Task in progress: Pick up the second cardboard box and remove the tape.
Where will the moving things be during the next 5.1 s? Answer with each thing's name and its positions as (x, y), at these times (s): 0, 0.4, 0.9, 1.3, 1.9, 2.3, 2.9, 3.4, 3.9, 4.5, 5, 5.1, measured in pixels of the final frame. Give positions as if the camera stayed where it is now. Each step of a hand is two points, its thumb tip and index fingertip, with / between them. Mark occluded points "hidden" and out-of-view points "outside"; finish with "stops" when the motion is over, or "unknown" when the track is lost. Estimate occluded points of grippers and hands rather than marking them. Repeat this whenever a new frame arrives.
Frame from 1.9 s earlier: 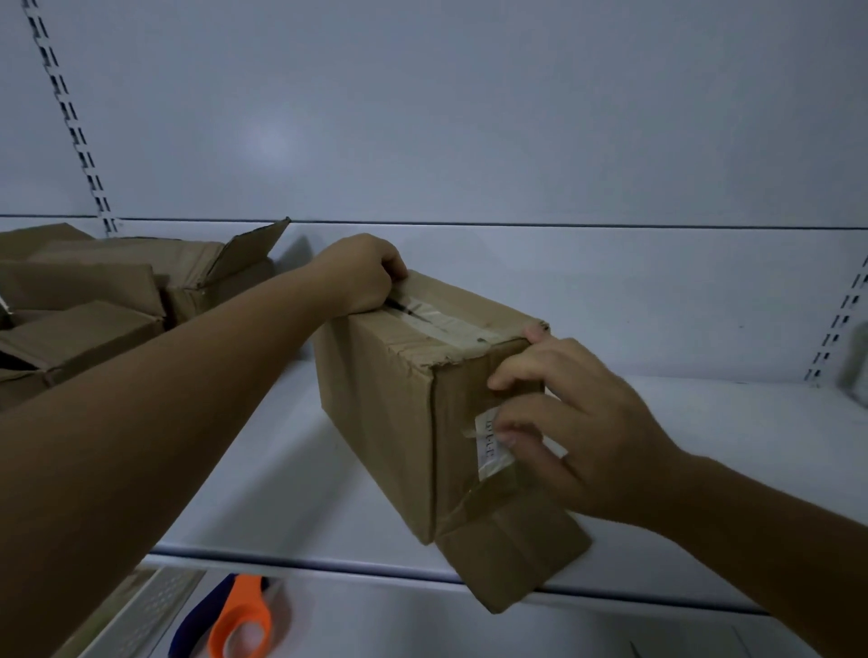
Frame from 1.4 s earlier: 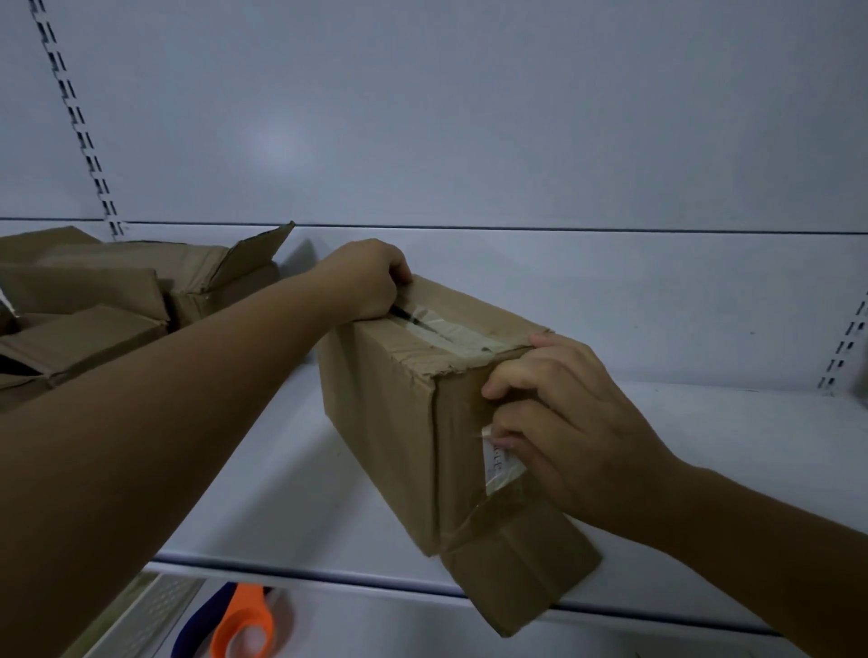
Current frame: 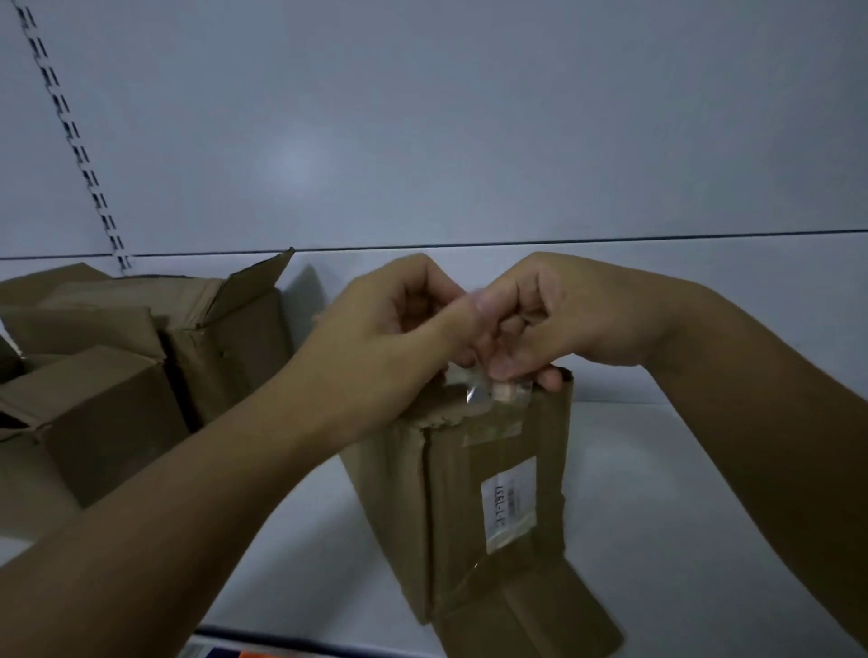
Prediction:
larger cardboard box with small barcode sticker: (454, 475) (447, 472) (449, 481) (446, 502) (440, 492) (445, 491) (448, 489) (448, 472) (449, 455) (449, 459) (449, 459) (439, 463)
tape strip with brown cardboard residue: (488, 393) (482, 405) (486, 395) (493, 408) (498, 416) (473, 392) (443, 323) (476, 353) (466, 362) (436, 338) (455, 333) (429, 346)
left hand: (504, 302)/(483, 320) (509, 369)/(505, 384) (525, 368)/(500, 391) (558, 463)/(533, 395) (505, 416)/(523, 399) (499, 405)/(494, 365) (454, 256)/(452, 274) (501, 300)/(492, 309) (452, 315)/(439, 318) (399, 275)/(408, 270) (481, 340)/(486, 364) (477, 374)/(472, 375)
right hand: (484, 370)/(475, 372) (506, 401)/(434, 345) (512, 441)/(430, 385) (524, 449)/(427, 383) (509, 461)/(438, 377) (516, 462)/(426, 378) (512, 469)/(422, 389) unknown

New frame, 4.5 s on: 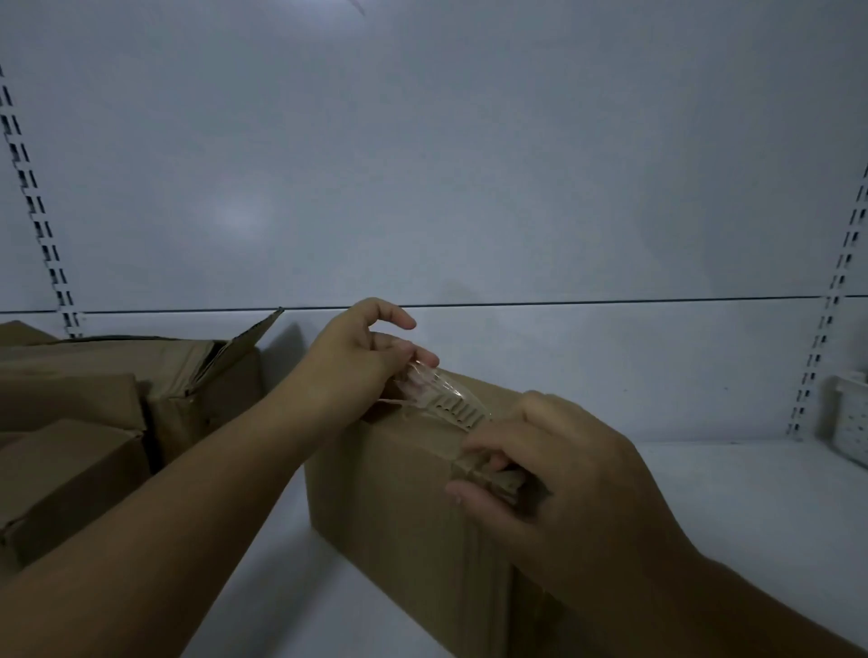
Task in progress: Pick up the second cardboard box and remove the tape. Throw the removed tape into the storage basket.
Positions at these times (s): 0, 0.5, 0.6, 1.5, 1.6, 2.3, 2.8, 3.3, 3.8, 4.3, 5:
larger cardboard box with small barcode sticker: (427, 516) (426, 515) (416, 520) hidden hidden (600, 495) (638, 478) (561, 476) stops
tape strip with brown cardboard residue: (445, 397) (484, 394) (458, 407) hidden hidden (462, 396) (346, 458) (678, 266) outside outside outside
left hand: (410, 339)/(421, 334) (525, 406)/(508, 424) (510, 434)/(502, 435) unknown
right hand: (449, 478)/(463, 439) (466, 503)/(494, 460) (480, 495)/(504, 469) unknown

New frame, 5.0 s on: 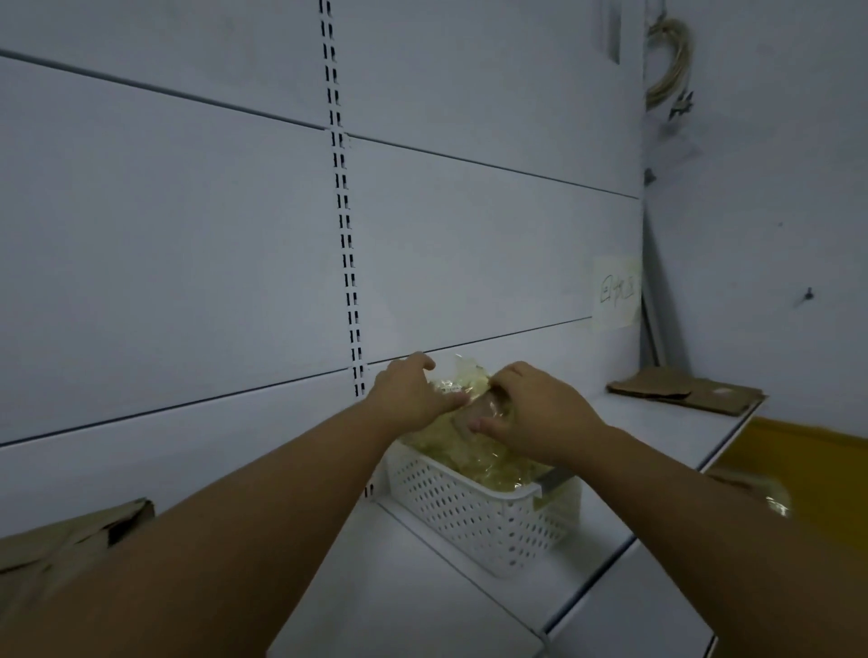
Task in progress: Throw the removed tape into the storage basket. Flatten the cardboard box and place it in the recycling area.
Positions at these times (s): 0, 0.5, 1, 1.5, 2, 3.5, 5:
larger cardboard box with small barcode sticker: (68, 556) (68, 556) outside outside outside outside outside
left hand: (469, 392)/(431, 358) (135, 413)/(139, 410) outside outside unknown
right hand: (465, 417)/(486, 391) (492, 337)/(494, 329) (55, 546)/(51, 500) outside outside outside outside

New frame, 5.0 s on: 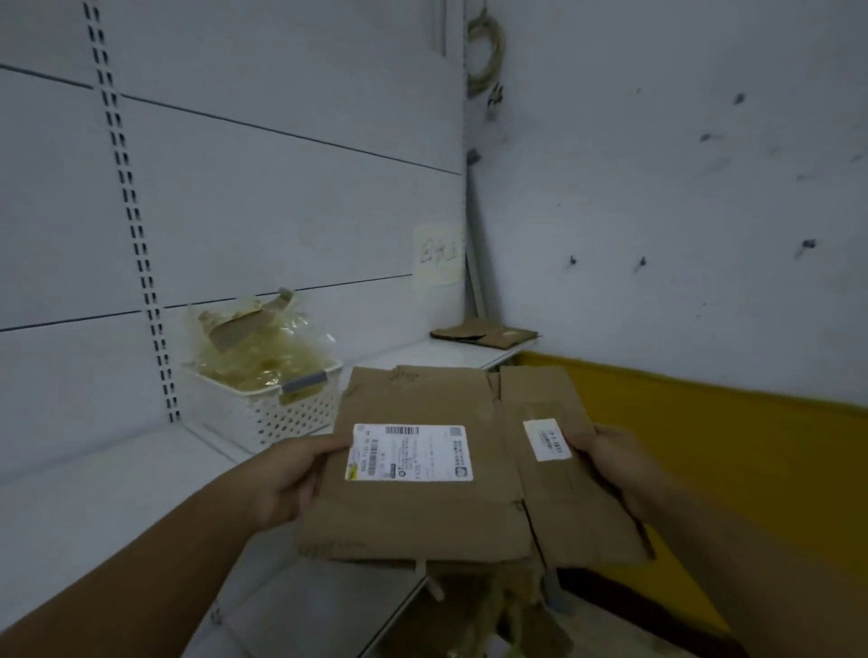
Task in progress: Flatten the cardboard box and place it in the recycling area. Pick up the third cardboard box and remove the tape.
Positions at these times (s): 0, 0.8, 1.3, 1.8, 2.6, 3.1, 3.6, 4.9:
larger cardboard box with small barcode sticker: (468, 461) (552, 354) (517, 324) (480, 331) (482, 336) (487, 333) hidden hidden
left hand: (361, 449)/(374, 461) (521, 358)/(518, 355) (487, 330)/(475, 325) (432, 341)/(426, 346) (427, 353)/(419, 354) (388, 352)/(370, 354) outside unknown
right hand: (555, 424)/(550, 438) (605, 342)/(599, 347) (541, 329)/(537, 335) (508, 332)/(510, 338) (463, 347)/(447, 345) (423, 337)/(406, 331) (311, 522)/(255, 521) unknown

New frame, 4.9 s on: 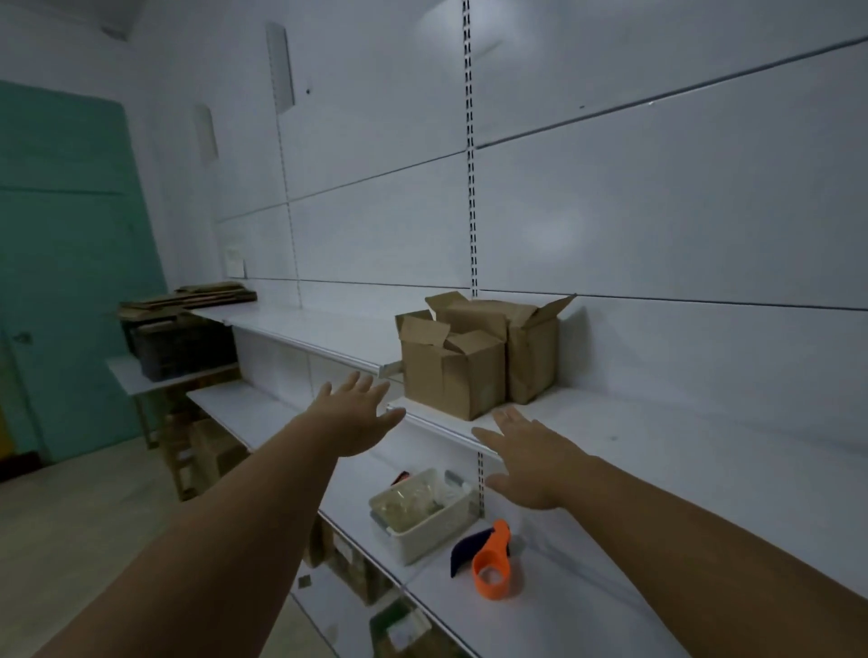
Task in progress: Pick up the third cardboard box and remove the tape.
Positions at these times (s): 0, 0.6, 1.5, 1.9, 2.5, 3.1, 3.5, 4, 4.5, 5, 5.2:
small cardboard box with shipping label: (452, 368) (449, 373) (579, 359) (660, 421) (674, 432) (680, 433) (683, 431) (678, 428) (674, 430) (675, 425) (667, 425)
clear tape strip: hidden hidden (693, 396) (693, 396) (693, 396) (693, 396) (693, 396) (693, 396) (735, 423) (733, 388) (728, 388)
left hand: (403, 407)/(387, 375) (408, 375)/(404, 353) (490, 306)/(495, 280) (635, 349)/(626, 337) (669, 355)/(682, 349) (635, 356)/(659, 358) (636, 354)/(658, 356) (636, 355)/(661, 352) (725, 418)/(720, 394) (709, 377)/(705, 387) (707, 377)/(699, 385)
right hand: (478, 469)/(471, 417) (455, 378)/(478, 340) (653, 329)/(631, 349) (715, 428)/(712, 485) (668, 439)/(688, 378) (687, 405)/(697, 385) (703, 404)/(710, 395) (708, 403)/(712, 413) (729, 385)/(730, 402) (681, 416)/(693, 377) (668, 414)/(680, 366)

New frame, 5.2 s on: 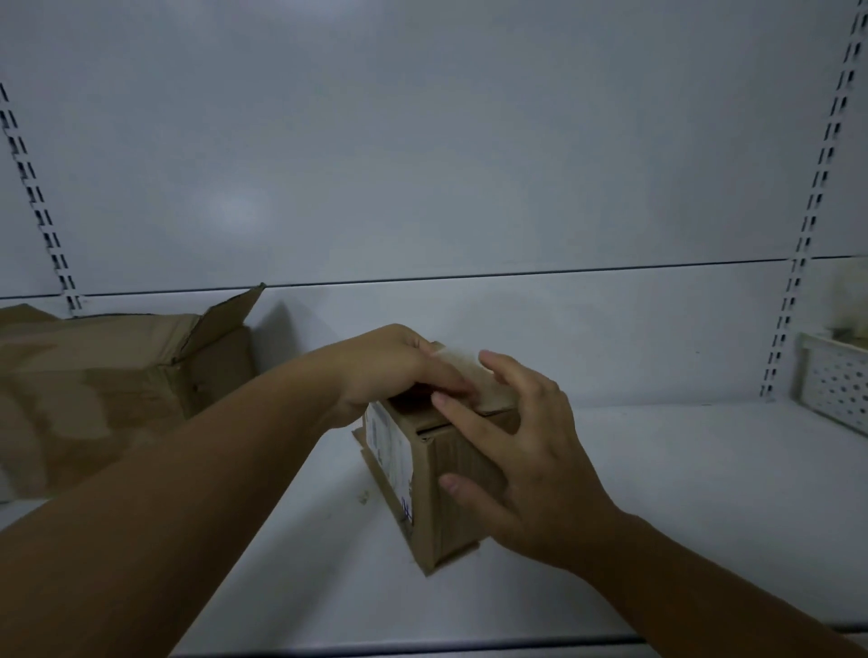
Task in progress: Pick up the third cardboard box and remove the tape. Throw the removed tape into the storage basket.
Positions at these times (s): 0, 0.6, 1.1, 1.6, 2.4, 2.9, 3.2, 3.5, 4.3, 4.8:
small cardboard box with shipping label: (437, 464) (437, 463) (441, 452) (525, 421) (509, 419) stops
clear tape strip: (464, 372) (454, 373) (436, 368) (358, 372) (440, 402) (462, 434) (629, 373) outside outside outside
left hand: (476, 387)/(470, 402) (465, 391)/(466, 397) (423, 359)/(443, 345) (290, 334)/(315, 334) (338, 425)/(342, 432) (391, 459)/(403, 393) (630, 408)/(679, 273) outside outside outside
right hand: (443, 461)/(443, 380) (415, 478)/(438, 402) (402, 495)/(449, 422) (576, 431)/(556, 372) (558, 338)/(545, 320) (456, 409)/(449, 441) (790, 328)/(769, 362) outside outside outside

